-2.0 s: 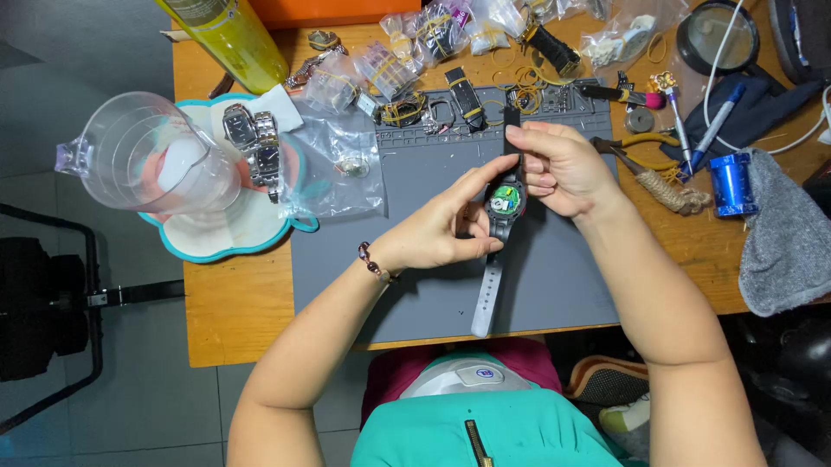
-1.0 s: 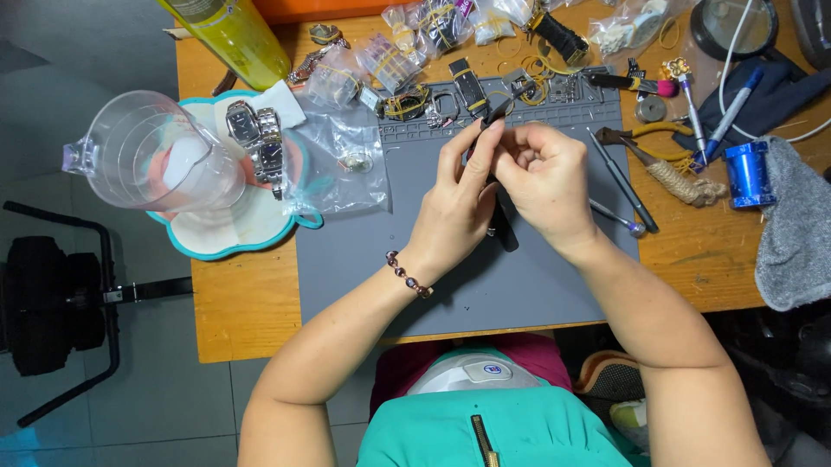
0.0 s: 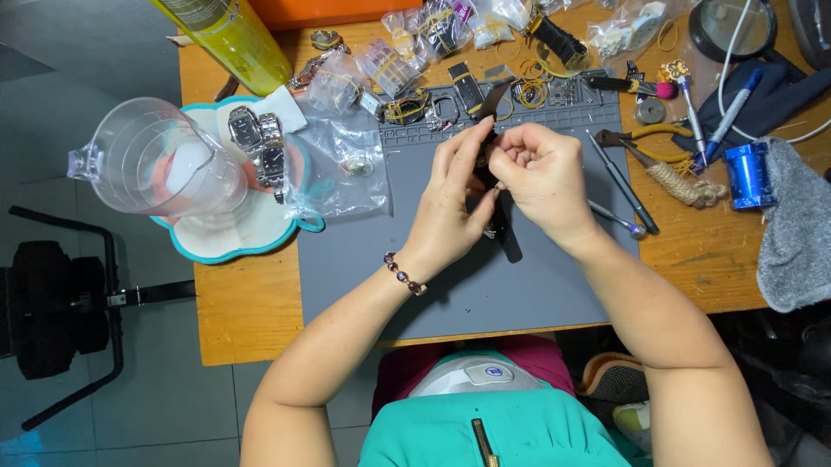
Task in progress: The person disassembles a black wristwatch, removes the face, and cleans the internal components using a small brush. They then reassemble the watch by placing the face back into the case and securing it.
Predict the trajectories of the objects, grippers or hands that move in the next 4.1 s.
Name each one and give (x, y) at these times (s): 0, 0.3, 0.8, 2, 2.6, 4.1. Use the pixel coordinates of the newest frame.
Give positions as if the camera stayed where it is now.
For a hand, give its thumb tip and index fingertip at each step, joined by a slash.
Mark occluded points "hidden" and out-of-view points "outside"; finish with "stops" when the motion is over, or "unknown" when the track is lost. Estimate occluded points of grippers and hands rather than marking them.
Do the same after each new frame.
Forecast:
black wristwatch case with strap: (484, 158) (480, 152) (476, 148) (482, 183) (482, 187) (485, 180)
round green watch module: hidden (479, 152) (475, 148) hidden hidden (491, 171)
left hand: (495, 189)/(490, 118) (495, 192)/(466, 110) (490, 191)/(463, 104) (478, 218)/(499, 139) (477, 214)/(496, 140) (478, 217)/(490, 141)
right hand: (493, 149)/(493, 147) (493, 148)/(493, 145) (492, 154)/(489, 151) (487, 181)/(502, 181) (485, 184)/(495, 179) (498, 177)/(496, 169)

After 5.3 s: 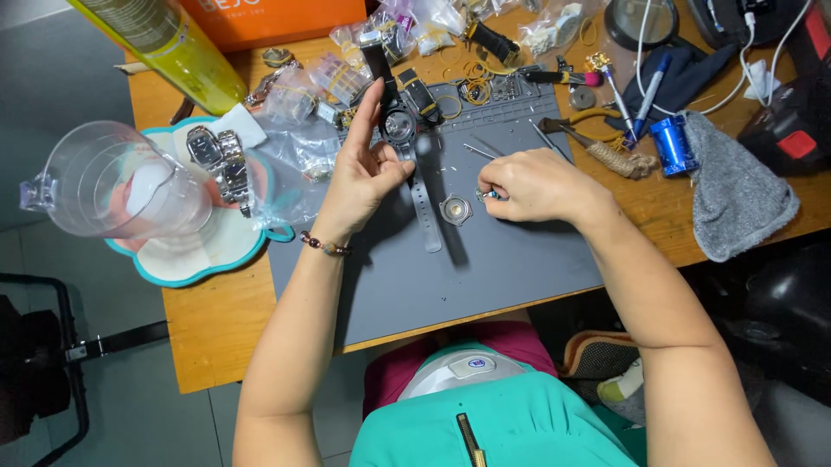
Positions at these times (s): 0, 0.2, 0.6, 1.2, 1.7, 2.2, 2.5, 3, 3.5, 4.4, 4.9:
black wristwatch case with strap: (397, 126) (397, 125) (399, 127) (407, 131) (422, 137) (424, 145) (437, 161) stops
small pink-bristled brush: (565, 78) (565, 78) (565, 78) (552, 78) (613, 36) (461, 158) (462, 153) (487, 139) (474, 153) (461, 166) (484, 148)
left hand: (412, 165)/(378, 86) (412, 164)/(378, 87) (412, 168)/(381, 90) (420, 173)/(378, 88) (428, 181)/(416, 113) (429, 184)/(425, 109) (444, 191)/(444, 122) (447, 188)/(427, 113) (448, 194)/(443, 129) (437, 191)/(439, 123) (441, 195)/(440, 128)
right hand: (496, 199)/(497, 195) (495, 197)/(493, 195) (490, 198)/(486, 193) (553, 86)/(550, 66) (617, 29)/(627, 4) (457, 162)/(450, 153) (448, 151)/(442, 147) (479, 131)/(486, 128) (463, 143)/(466, 146) (448, 165)/(445, 165) (468, 137)/(468, 144)

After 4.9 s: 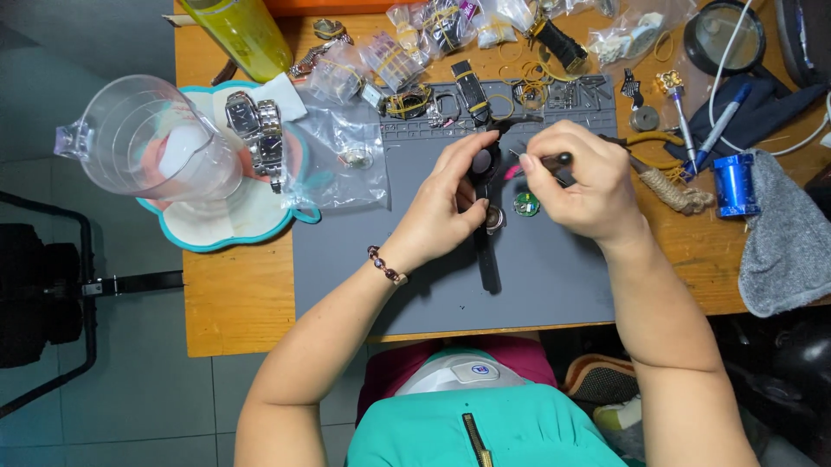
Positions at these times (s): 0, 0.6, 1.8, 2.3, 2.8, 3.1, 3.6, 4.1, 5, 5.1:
black wristwatch case with strap: (484, 162) (482, 161) (461, 123) (460, 116) (467, 121) (466, 127) outside (101, 276) (183, 302) (186, 300)
small pink-bristled brush: (540, 165) (517, 164) (651, 111) (661, 132) stops
small white wipe: outside outside outside outside (774, 76) (709, 31) outside outside hidden hidden
dark navy cleaning cloth: (753, 112) (753, 112) (753, 112) (753, 112) (753, 112) (753, 112) (753, 112) (753, 112) (749, 110) (805, 73)
left hand: (480, 204)/(493, 134) (478, 200)/(490, 132) (452, 164)/(447, 92) (452, 161)/(441, 88) (460, 169)/(451, 92) (461, 169)/(455, 94) (313, 26)/outside (144, 340)/(33, 274) (220, 360)/(134, 295) (223, 360)/(134, 292)
right hand: (526, 151)/(524, 159) (506, 160)/(502, 159) (664, 126)/(657, 120) (809, 104)/(800, 90) outside (809, 33)/(745, 35) outside outside (801, 82)/(819, 95) outside

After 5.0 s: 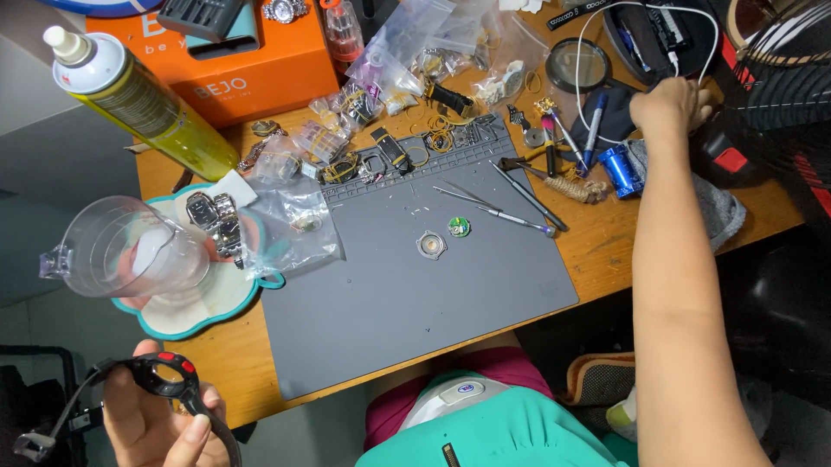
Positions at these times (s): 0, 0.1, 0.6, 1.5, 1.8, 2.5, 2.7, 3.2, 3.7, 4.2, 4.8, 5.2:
black wristwatch case with strap: (165, 374) (167, 371) (233, 303) (294, 199) (292, 204) (292, 197) (291, 196) (301, 192) (314, 196) (313, 196) (389, 180) (388, 190)
dark navy cleaning cloth: (615, 114) (635, 80) (623, 31) outside outside outside outside (561, 14) (574, 29) (564, 38) (449, 200) (430, 232)
small clear plastic cup: outside outside outside outside outside outside outside (551, 4) (542, 17) stops
left hand: (205, 422)/(120, 375) (208, 421)/(120, 372) (259, 359)/(192, 293) (301, 236)/(273, 184) (298, 244)/(266, 191) (297, 236)/(269, 183) (297, 233)/(270, 182) (306, 229)/(279, 176) (320, 231)/(295, 178) (319, 231)/(294, 180) (400, 215)/(382, 159) (399, 220)/(381, 167)
right hand: (640, 86)/(658, 92) (678, 49)/(693, 46) outside outside outside outside outside (557, 14)/(559, 16) outside (552, 6)/(537, 15) (408, 166)/(406, 154) (396, 193)/(388, 191)

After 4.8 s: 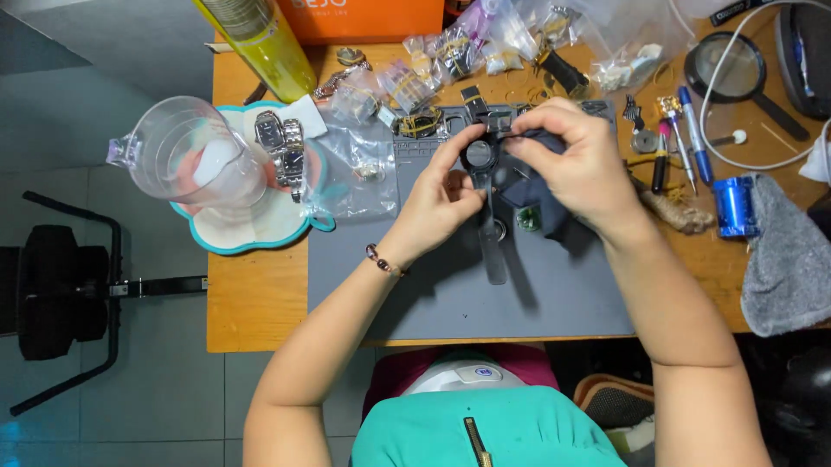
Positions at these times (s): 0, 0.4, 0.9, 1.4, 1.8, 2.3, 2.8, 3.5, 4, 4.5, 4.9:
black wristwatch case with strap: (479, 153) (472, 163) (484, 173) (484, 168) (485, 178) (480, 169) (481, 162) (473, 180) stops
dark navy cleaning cloth: (543, 195) (505, 221) (502, 225) (508, 221) (514, 217) (497, 217) (515, 195) (501, 232) (500, 220) (492, 222) (571, 203)
left hand: (480, 194)/(479, 127) (474, 198)/(473, 135) (484, 200)/(490, 136) (477, 195)/(483, 131) (480, 203)/(488, 139) (478, 197)/(483, 129) (481, 203)/(460, 112) (478, 203)/(492, 144) (475, 205)/(491, 140) (472, 203)/(485, 133) (473, 204)/(490, 133)
right hand: (509, 144)/(511, 130) (482, 169)/(473, 165) (496, 158)/(492, 154) (502, 173)/(491, 164) (492, 173)/(485, 168) (491, 169)/(479, 161) (531, 149)/(526, 142) (487, 173)/(478, 174) (484, 173)/(472, 166) (479, 171)/(470, 173) (492, 161)/(488, 168)

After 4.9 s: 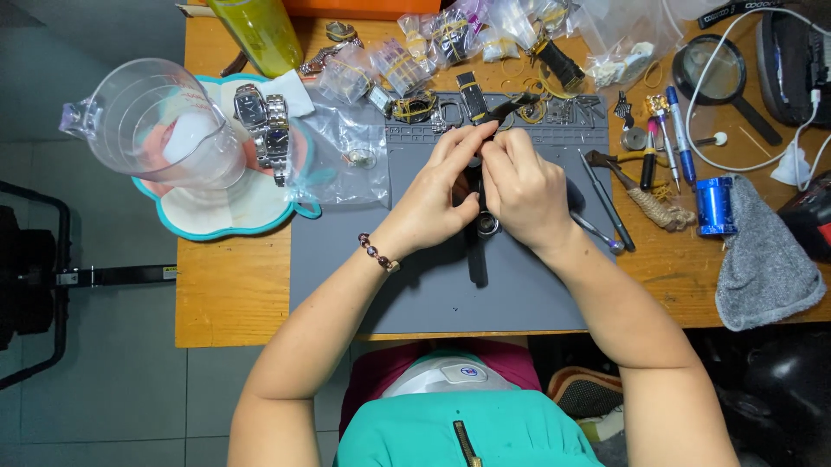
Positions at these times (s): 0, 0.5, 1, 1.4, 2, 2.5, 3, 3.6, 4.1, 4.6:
black wristwatch case with strap: (476, 169) (472, 171) (478, 173) (487, 146) (486, 148) (476, 140) (410, 94) (395, 88) (406, 91) (453, 116)
round green watch module: hidden hidden hidden hidden hidden (485, 222) (485, 222) (485, 220) (511, 211) (513, 214)
dark navy cleaning cloth: (571, 197) (540, 211) (510, 225) (545, 181) (529, 205) (571, 202) (563, 282) (562, 285) (540, 278) (551, 277)
left hand: (470, 195)/(493, 121) (469, 196)/(489, 123) (474, 198)/(496, 128) (485, 189)/(474, 106) (485, 191)/(478, 111) (479, 173)/(473, 121) (425, 130)/(405, 75) (412, 123)/(396, 73) (421, 125)/(402, 75) (462, 156)/(462, 102)
right hand: (493, 152)/(488, 159) (484, 154)/(476, 158) (480, 156)/(474, 161) (550, 106)/(548, 103) (507, 132)/(511, 106) (542, 131)/(536, 126) (555, 225)/(543, 209) (466, 223)/(501, 225) (518, 200)/(513, 217) (530, 214)/(540, 207)

